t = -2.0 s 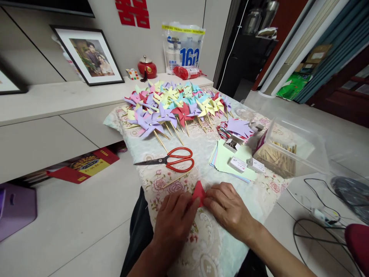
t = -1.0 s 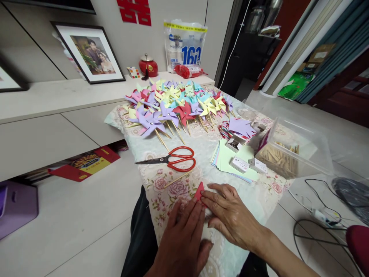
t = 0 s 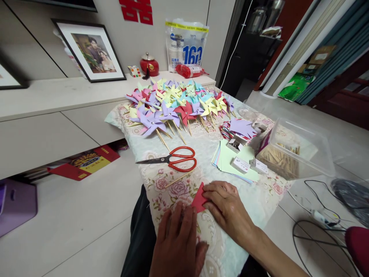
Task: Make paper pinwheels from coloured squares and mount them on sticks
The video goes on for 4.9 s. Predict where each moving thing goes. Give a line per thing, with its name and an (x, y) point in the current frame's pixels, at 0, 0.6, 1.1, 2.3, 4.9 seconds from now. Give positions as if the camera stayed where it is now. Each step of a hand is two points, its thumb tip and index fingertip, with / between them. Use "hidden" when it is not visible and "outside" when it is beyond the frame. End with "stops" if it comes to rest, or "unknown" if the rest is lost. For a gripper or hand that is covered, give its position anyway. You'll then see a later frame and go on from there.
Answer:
red paper square: (199, 200) (201, 201) (199, 202) (198, 202) (177, 191)
left hand: (205, 237)/(198, 214) (197, 222)/(197, 210) (193, 210)/(191, 195) (193, 207)/(192, 203) (175, 188)/(176, 188)
right hand: (206, 201)/(202, 198) (211, 196)/(207, 180) (208, 198)/(203, 176) (206, 198)/(200, 195) unknown

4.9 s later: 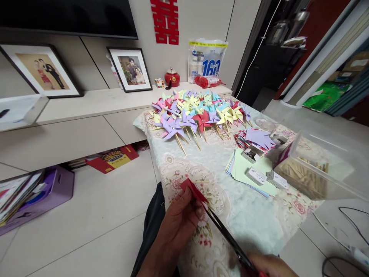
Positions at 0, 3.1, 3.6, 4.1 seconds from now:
red paper square: (194, 191) (200, 197) (197, 195) (204, 201)
left hand: (192, 187)/(192, 189) (202, 196)/(199, 195) (203, 197)/(201, 194) (207, 201)/(207, 202)

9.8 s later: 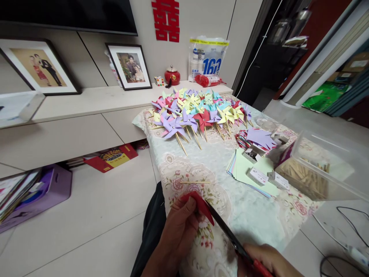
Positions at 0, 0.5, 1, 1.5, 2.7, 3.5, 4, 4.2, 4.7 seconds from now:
red paper square: (199, 204) (199, 203) (200, 212) (216, 226) (219, 158) (219, 157) (208, 155) (213, 157) (222, 151)
red-handled scissors: hidden hidden hidden (187, 166) (198, 152) stops
left hand: (197, 199)/(195, 196) (196, 197)/(194, 195) (197, 204)/(197, 209) (217, 228)/(211, 223) (223, 152)/(219, 155) (218, 152)/(216, 149) (212, 154)/(207, 153) (210, 150)/(210, 152) (218, 159)/(218, 156)

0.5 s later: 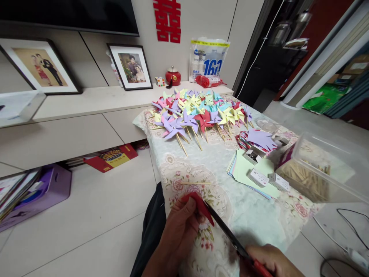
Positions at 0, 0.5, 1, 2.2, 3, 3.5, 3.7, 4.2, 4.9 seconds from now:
red paper square: (199, 204) (201, 213) (216, 228) (220, 159) (220, 158) (208, 156) (214, 158) (223, 152) (218, 155)
red-handled scissors: hidden hidden (188, 167) (199, 153) stops
left hand: (196, 198)/(194, 196) (198, 205)/(198, 211) (218, 230)/(212, 225) (224, 153)/(219, 156) (219, 153)/(217, 150) (213, 155)/(208, 154) (210, 151)/(211, 153) (219, 160)/(218, 157) (212, 157)/(213, 160)

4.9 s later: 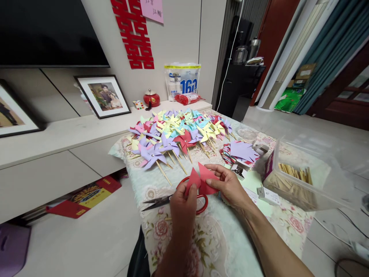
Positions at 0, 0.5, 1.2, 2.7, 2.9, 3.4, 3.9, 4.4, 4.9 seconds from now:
red paper square: (202, 181) (200, 185) (199, 174) (193, 182) (192, 182) (191, 183) (191, 183) (191, 183) (193, 180)
left hand: (195, 184)/(197, 188) (193, 179)/(194, 179) (199, 182)/(198, 174) (198, 181)/(192, 176) (197, 181)/(192, 177) (194, 180)/(189, 175) (196, 181)/(190, 175) (196, 182)/(192, 179) (199, 187)/(197, 183)
right hand: (205, 181)/(205, 167) (208, 183)/(205, 163) (203, 177)/(203, 163) (207, 180)/(206, 177) (209, 177)/(206, 176) (211, 172)/(205, 174) (209, 183)/(205, 179) (205, 193)/(199, 192) (203, 189)/(203, 191)

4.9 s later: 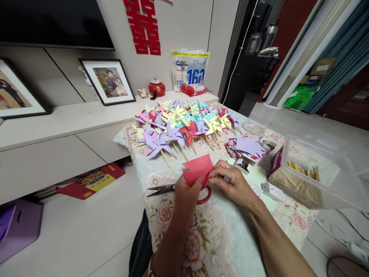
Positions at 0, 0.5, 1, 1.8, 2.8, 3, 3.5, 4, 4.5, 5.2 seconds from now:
red paper square: (198, 170) (201, 171) (201, 172) (208, 180) (212, 185) (211, 179) (211, 175) (202, 173) (193, 173) (195, 174)
left hand: (203, 177)/(202, 174) (204, 176)/(204, 176) (205, 176)/(205, 177) (209, 180)/(208, 182) (216, 177)/(211, 182) (197, 157)/(207, 173) (218, 177)/(212, 168) (207, 172)/(205, 171) (197, 171)/(195, 171) (201, 173)/(199, 175)
right hand: (209, 180)/(208, 182) (206, 179)/(210, 183) (206, 181)/(213, 185) (223, 163)/(221, 157) (214, 187)/(205, 160) (216, 180)/(210, 156) (215, 176)/(211, 156) (213, 174)/(212, 155) (208, 181)/(203, 180) (208, 183)/(202, 182)

